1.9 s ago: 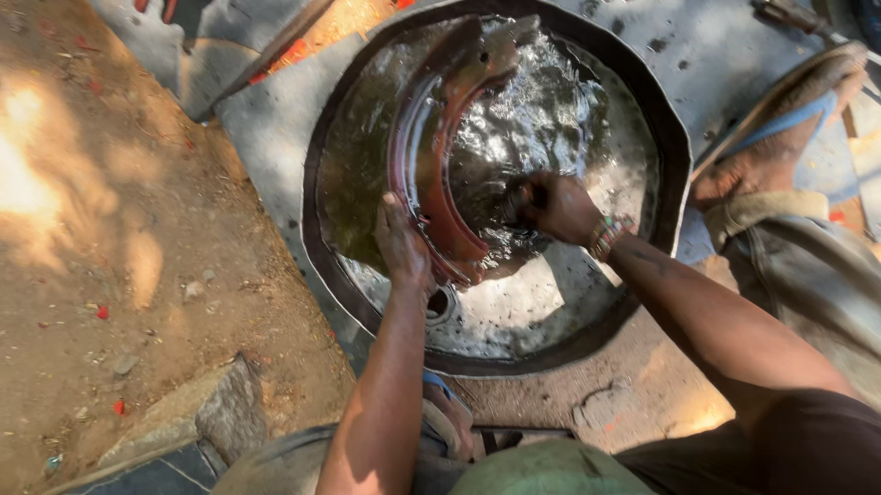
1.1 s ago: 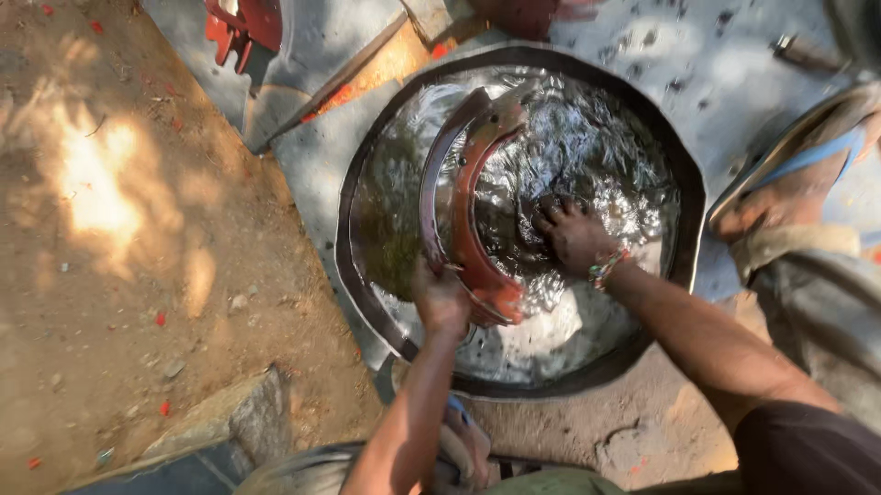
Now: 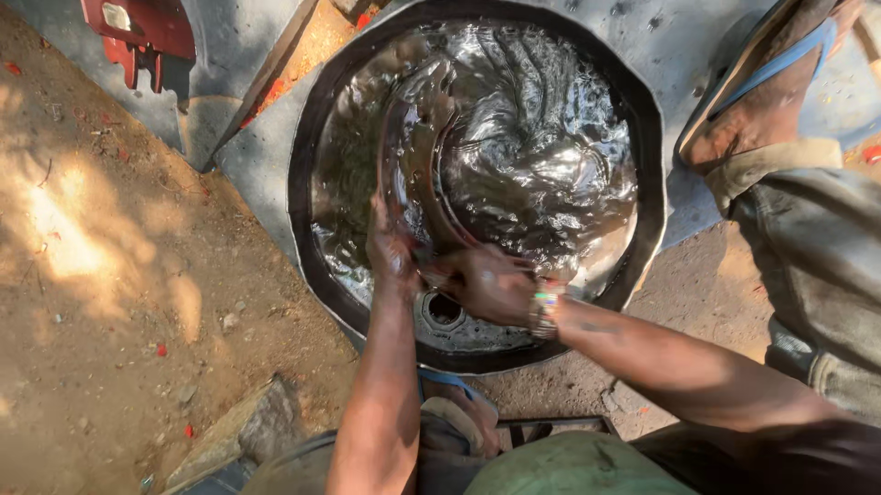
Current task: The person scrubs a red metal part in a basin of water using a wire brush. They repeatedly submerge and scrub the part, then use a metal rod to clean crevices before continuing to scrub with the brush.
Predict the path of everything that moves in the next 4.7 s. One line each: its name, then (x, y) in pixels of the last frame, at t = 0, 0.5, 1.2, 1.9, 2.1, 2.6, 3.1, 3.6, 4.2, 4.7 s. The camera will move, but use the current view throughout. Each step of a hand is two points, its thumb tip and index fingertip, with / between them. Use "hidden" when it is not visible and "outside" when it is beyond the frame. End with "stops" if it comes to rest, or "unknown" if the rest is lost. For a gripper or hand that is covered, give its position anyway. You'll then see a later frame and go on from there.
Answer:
red curved metal brake shoe: (417, 199) (412, 188) (422, 236) (431, 244) (428, 233) (432, 243) (442, 222) (436, 241) (444, 228) (437, 220)
brown rag: (432, 272) (419, 249) (403, 135) (407, 130) (417, 102) (418, 141) (421, 76) (417, 151) (438, 99) (514, 170)
left hand: (370, 202)/(395, 185) (368, 204)/(392, 188) (375, 166)/(393, 157) (377, 187)/(396, 180) (380, 184)/(398, 179) (382, 173)/(401, 165) (388, 184)/(402, 176) (382, 177)/(403, 174) (385, 179)/(408, 179) (380, 172)/(402, 172)
right hand: (433, 275)/(425, 269) (410, 243)/(410, 239) (403, 148)/(401, 149) (400, 165)/(398, 151) (412, 109)/(418, 96) (411, 178)/(409, 161) (440, 134)/(430, 119) (430, 136)/(417, 118) (448, 96)/(452, 89) (511, 190)/(498, 165)

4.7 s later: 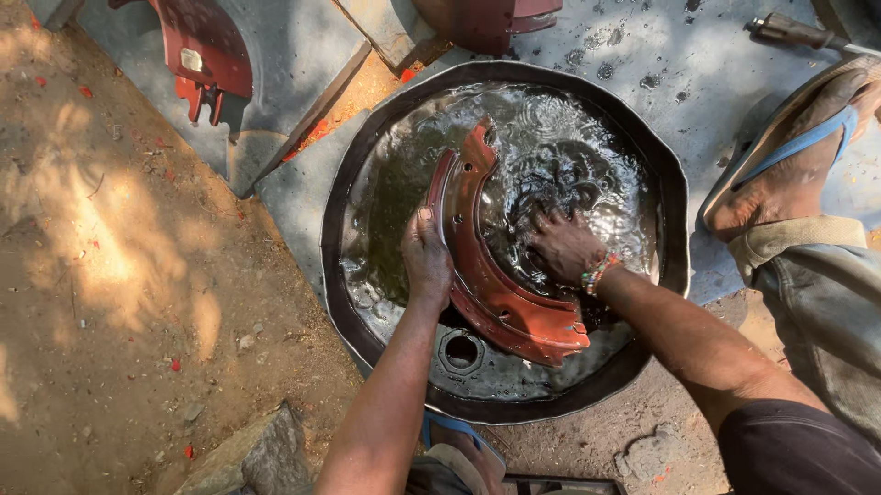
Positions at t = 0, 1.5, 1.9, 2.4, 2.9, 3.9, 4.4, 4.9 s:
red curved metal brake shoe: (471, 264) (469, 255) (473, 248) (471, 250) (461, 237) (475, 249) stops
brown rag: (548, 220) (470, 219) (489, 288) (475, 266) (477, 275) (547, 329) (573, 236) (558, 201)
left hand: (423, 212)/(442, 213) (429, 206)/(454, 207) (431, 205)/(456, 203) (432, 207)/(449, 201) (429, 266)/(443, 249) (441, 266)/(453, 245) (437, 260)/(450, 243) (456, 255)/(432, 236)
right hand: (543, 239)/(532, 213) (472, 243)/(457, 230) (497, 307)/(487, 306) (487, 275)/(480, 274) (486, 281)/(470, 270) (546, 345)/(527, 320) (582, 266)/(572, 236) (547, 206)/(543, 183)

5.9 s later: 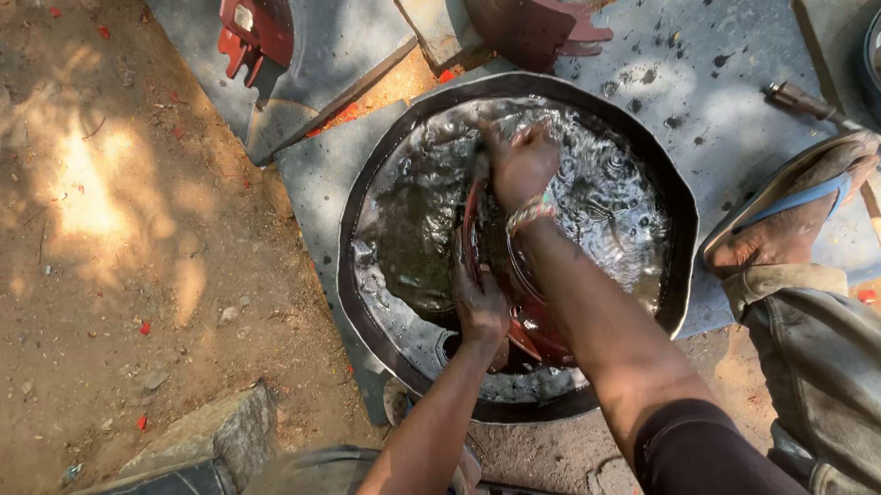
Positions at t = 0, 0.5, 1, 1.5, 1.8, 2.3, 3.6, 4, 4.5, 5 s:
red curved metal brake shoe: (493, 261) (488, 255) (491, 214) (479, 248) (484, 238) (482, 238) (488, 263) (518, 278) (518, 278) (493, 230)
brown rag: (486, 151) (492, 130) (465, 240) (531, 357) (545, 370) (507, 373) (552, 322) (620, 247) (790, 184) (790, 184)
left hand: (481, 265)/(465, 240) (475, 265)/(466, 250) (464, 270)/(450, 246) (477, 299)/(468, 273) (478, 297)/(466, 273) (455, 246)/(449, 231) (570, 393)/(574, 381) (674, 388)/(615, 327) (482, 322)/(470, 304) (497, 288)/(493, 275)
right hand: (476, 138)/(500, 147) (491, 120)/(494, 141) (448, 233)/(467, 227) (499, 334)/(503, 317) (486, 283)/(487, 283) (518, 305)/(527, 293) (548, 326)/(550, 311) (666, 318)/(611, 323) (561, 256)/(569, 235) (513, 247)/(517, 242)

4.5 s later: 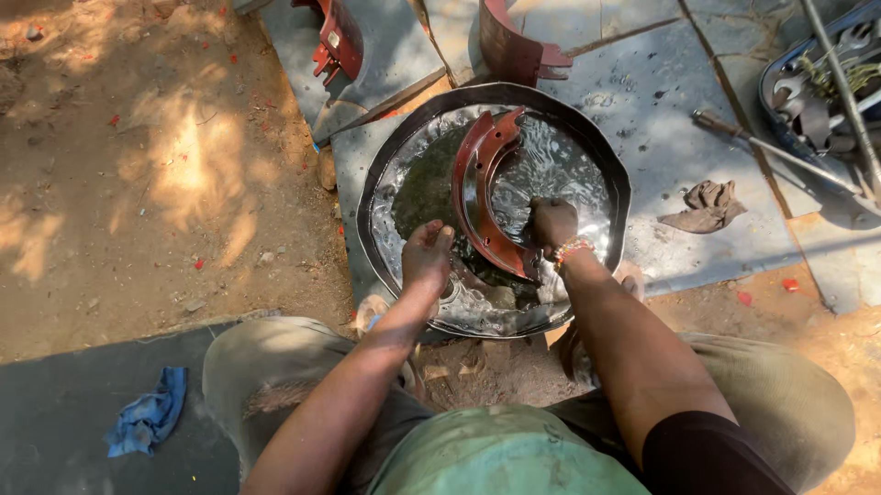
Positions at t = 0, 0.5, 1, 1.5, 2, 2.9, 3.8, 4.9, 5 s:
red curved metal brake shoe: (476, 195) (472, 174) (466, 152) (451, 177) (458, 166) stops
small dark scrubber: hidden (490, 204) (462, 194) (465, 201) (569, 174) (462, 136) (459, 166) (479, 246) (496, 247)
left hand: (450, 227)/(446, 222) (467, 216)/(467, 215) (454, 192)/(451, 191) (422, 176)/(428, 189) (430, 176)/(437, 180) (430, 179)/(439, 185) stops
right hand: (522, 219)/(531, 206) (486, 202)/(492, 205) (458, 191)/(460, 197) (468, 193)/(464, 197) (541, 192)/(545, 175) (462, 156)/(451, 144) (473, 172)/(459, 166) (493, 254)/(477, 248) (499, 255)/(478, 247)

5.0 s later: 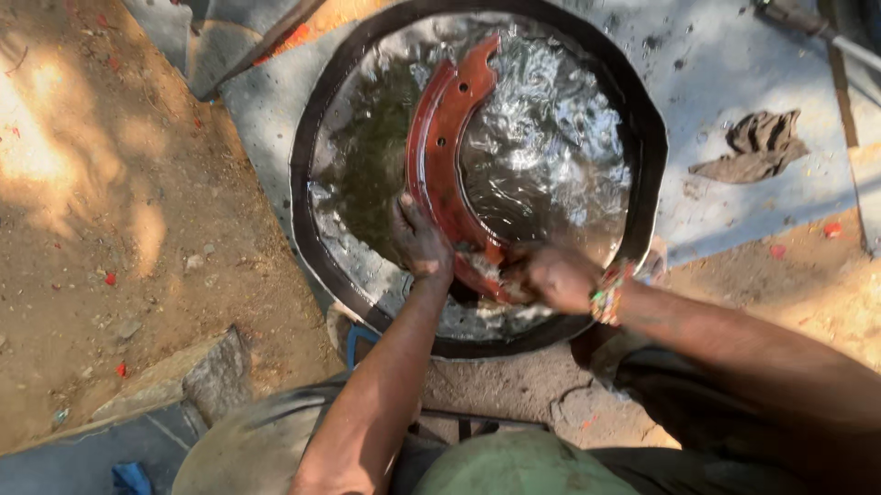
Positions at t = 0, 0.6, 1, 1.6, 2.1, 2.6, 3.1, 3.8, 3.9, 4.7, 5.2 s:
small dark scrubber: (512, 267) (463, 233) (449, 217) (435, 156) (466, 78) (552, 166) (481, 103) (479, 212) (479, 223) (491, 215) (497, 211)
left hand: (405, 197)/(419, 195) (409, 192)/(417, 189) (406, 193)/(407, 189) (407, 190)/(413, 193) (409, 192)/(417, 192) (409, 188)/(420, 193) (411, 184)/(422, 187) (410, 185)/(418, 187) (410, 184)/(421, 191) (456, 276)/(452, 271) (447, 278)/(438, 274)
right hand: (517, 276)/(488, 269) (492, 254)/(483, 256) (471, 228)/(443, 212) (456, 169)/(439, 151) (468, 94)/(463, 77) (541, 182)/(544, 160) (489, 106)/(490, 98) (463, 229)/(463, 217) (465, 234)/(464, 217) (445, 249)/(465, 253) (493, 204)/(497, 208)

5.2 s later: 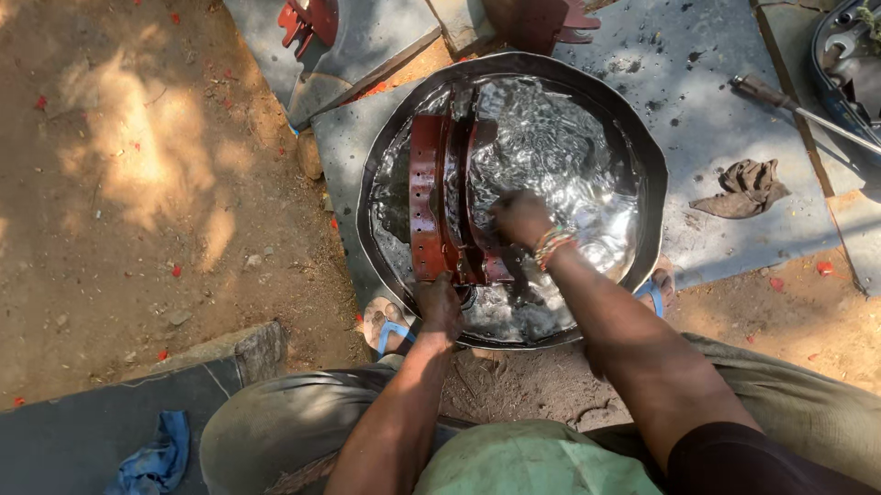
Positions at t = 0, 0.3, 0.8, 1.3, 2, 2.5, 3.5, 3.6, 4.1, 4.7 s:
red curved metal brake shoe: (449, 199) (445, 200) (432, 196) (431, 204) (433, 185) (424, 191) (419, 175) (415, 175) (412, 176) (418, 184)
small dark scrubber: (498, 217) (533, 212) (516, 209) (474, 266) (466, 202) (466, 214) (469, 136) (468, 143) (462, 148) (466, 183)
left hand: (450, 274)/(444, 271) (433, 273)/(435, 273) (409, 268)/(432, 263) (406, 271)/(434, 272) (447, 260)/(373, 265) (424, 275)/(383, 249) (417, 242)/(400, 225) (417, 243)/(400, 224) (422, 233)/(405, 217) (424, 252)/(401, 233)
right hand: (495, 210)/(499, 216) (531, 205)/(531, 201) (510, 204)/(512, 200) (475, 250)/(477, 241) (456, 212)/(459, 203) (471, 223)/(473, 231) (469, 130)/(462, 118) (463, 151)/(460, 141) (455, 153)/(455, 148) (456, 180)/(455, 172)

